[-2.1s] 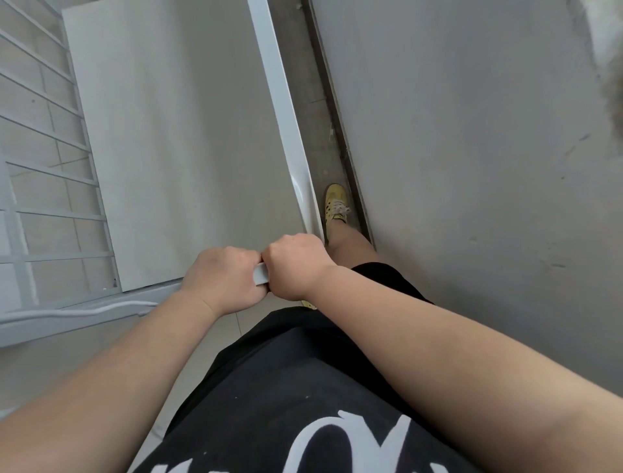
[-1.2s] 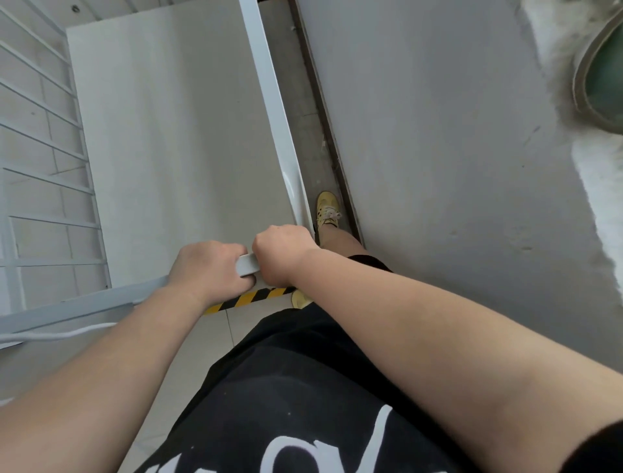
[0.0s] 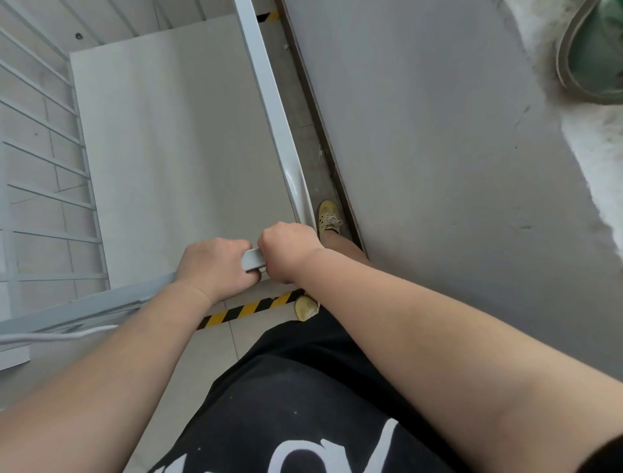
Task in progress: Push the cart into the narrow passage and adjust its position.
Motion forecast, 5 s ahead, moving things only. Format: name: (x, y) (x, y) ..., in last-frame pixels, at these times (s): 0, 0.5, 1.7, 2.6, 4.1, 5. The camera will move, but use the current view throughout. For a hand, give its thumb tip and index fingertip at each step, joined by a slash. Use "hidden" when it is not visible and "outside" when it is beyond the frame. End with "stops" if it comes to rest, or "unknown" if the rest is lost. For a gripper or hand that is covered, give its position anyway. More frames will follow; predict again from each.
white metal cage cart: (178, 164) (182, 170) (163, 143) (161, 132) (167, 131) (162, 132)
left hand: (256, 260)/(244, 263) (250, 260)/(241, 258) (258, 256)/(244, 249) (247, 281)/(234, 263) (243, 281)/(232, 268) (242, 290)/(233, 269)

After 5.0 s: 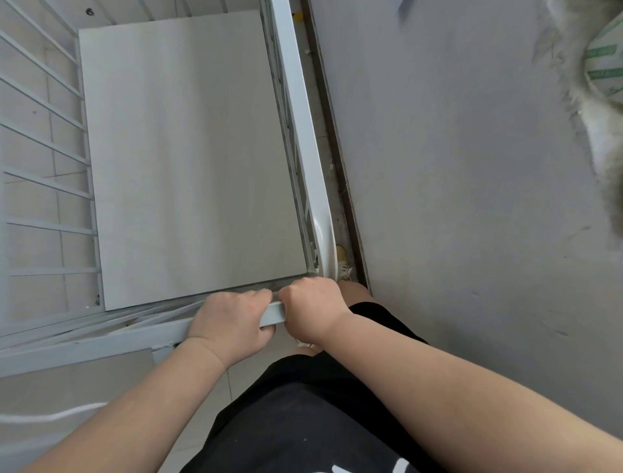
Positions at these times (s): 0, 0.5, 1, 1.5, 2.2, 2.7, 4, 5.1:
white metal cage cart: (190, 174) (181, 178) (160, 187) (169, 194) (174, 206) (163, 208) (179, 158) (170, 147)
left hand: (256, 345)/(250, 325) (259, 345)/(250, 324) (275, 309)/(268, 298) (274, 309)/(266, 297) (271, 310)/(263, 299) (271, 310)/(265, 293) (269, 316)/(262, 307) (277, 305)/(271, 296)
right hand: (289, 300)/(285, 301) (291, 303)/(287, 303) (288, 307)/(287, 304) (294, 304)/(288, 302) (293, 304)/(285, 300) (295, 304)/(286, 299) (273, 318)/(284, 313) (274, 310)/(284, 306)

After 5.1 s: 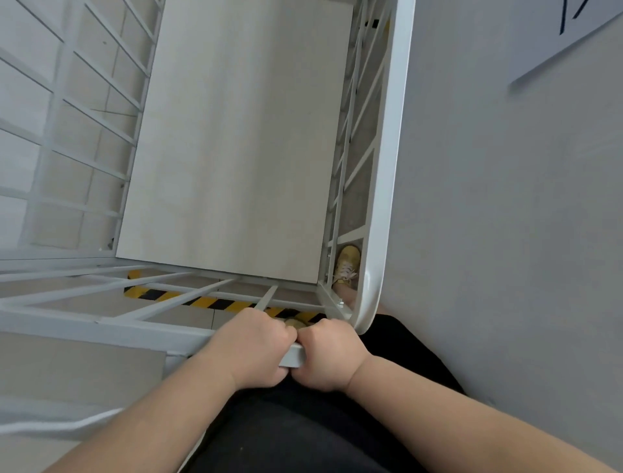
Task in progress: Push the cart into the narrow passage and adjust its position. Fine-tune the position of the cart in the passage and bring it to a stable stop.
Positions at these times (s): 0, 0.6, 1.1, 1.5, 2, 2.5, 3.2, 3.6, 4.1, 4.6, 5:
white metal cage cart: (237, 156) (230, 190) (252, 213) (254, 247) (173, 271) (88, 259) (47, 236) (37, 233) (36, 230) (29, 222) (42, 212)
left hand: (293, 351)/(288, 336) (291, 346)/(287, 333) (292, 345)/(282, 332) (284, 352)/(288, 326) (110, 345)/(98, 305) (54, 327)/(72, 298) (43, 323)/(40, 299) (50, 322)/(51, 294) (49, 325)/(51, 295) (27, 327)/(33, 288) outside
right hand: (288, 355)/(298, 352) (293, 353)/(303, 350) (298, 350)/(312, 362) (300, 364)/(305, 324) (128, 388)/(164, 323) (158, 336)/(155, 308) (82, 327)/(113, 303) (82, 328)/(110, 303) (85, 328)/(114, 303) (85, 333)/(121, 305) (144, 333)/(151, 324)

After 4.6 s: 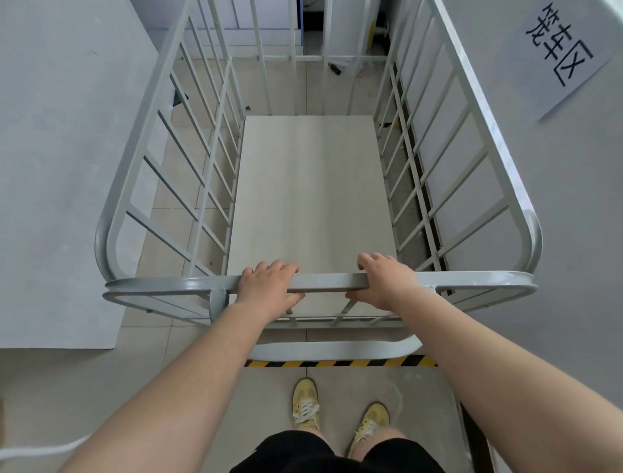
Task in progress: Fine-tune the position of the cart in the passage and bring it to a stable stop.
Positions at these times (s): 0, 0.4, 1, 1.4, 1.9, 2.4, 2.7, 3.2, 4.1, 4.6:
white metal cage cart: (311, 215) (316, 209) (332, 226) (324, 239) (324, 236) (349, 240) (343, 246) (338, 261) (321, 267) (301, 276)
left hand: (307, 290)/(296, 270) (252, 287)/(259, 284) (269, 313)/(277, 315) (271, 325)/(279, 325) (289, 330)/(286, 326) (338, 328)/(333, 327) (331, 332)/(327, 332) (325, 345)/(318, 345) (326, 349)/(326, 326) (295, 341)/(287, 324)
right hand: (345, 291)/(360, 271) (383, 287)/(385, 281) (406, 311)/(405, 306) (408, 322)/(410, 319) (409, 323)/(426, 317) (478, 300)/(495, 330) (475, 305)/(492, 335) (474, 320)/(492, 353) (406, 306)/(419, 308) (356, 343)/(365, 333)

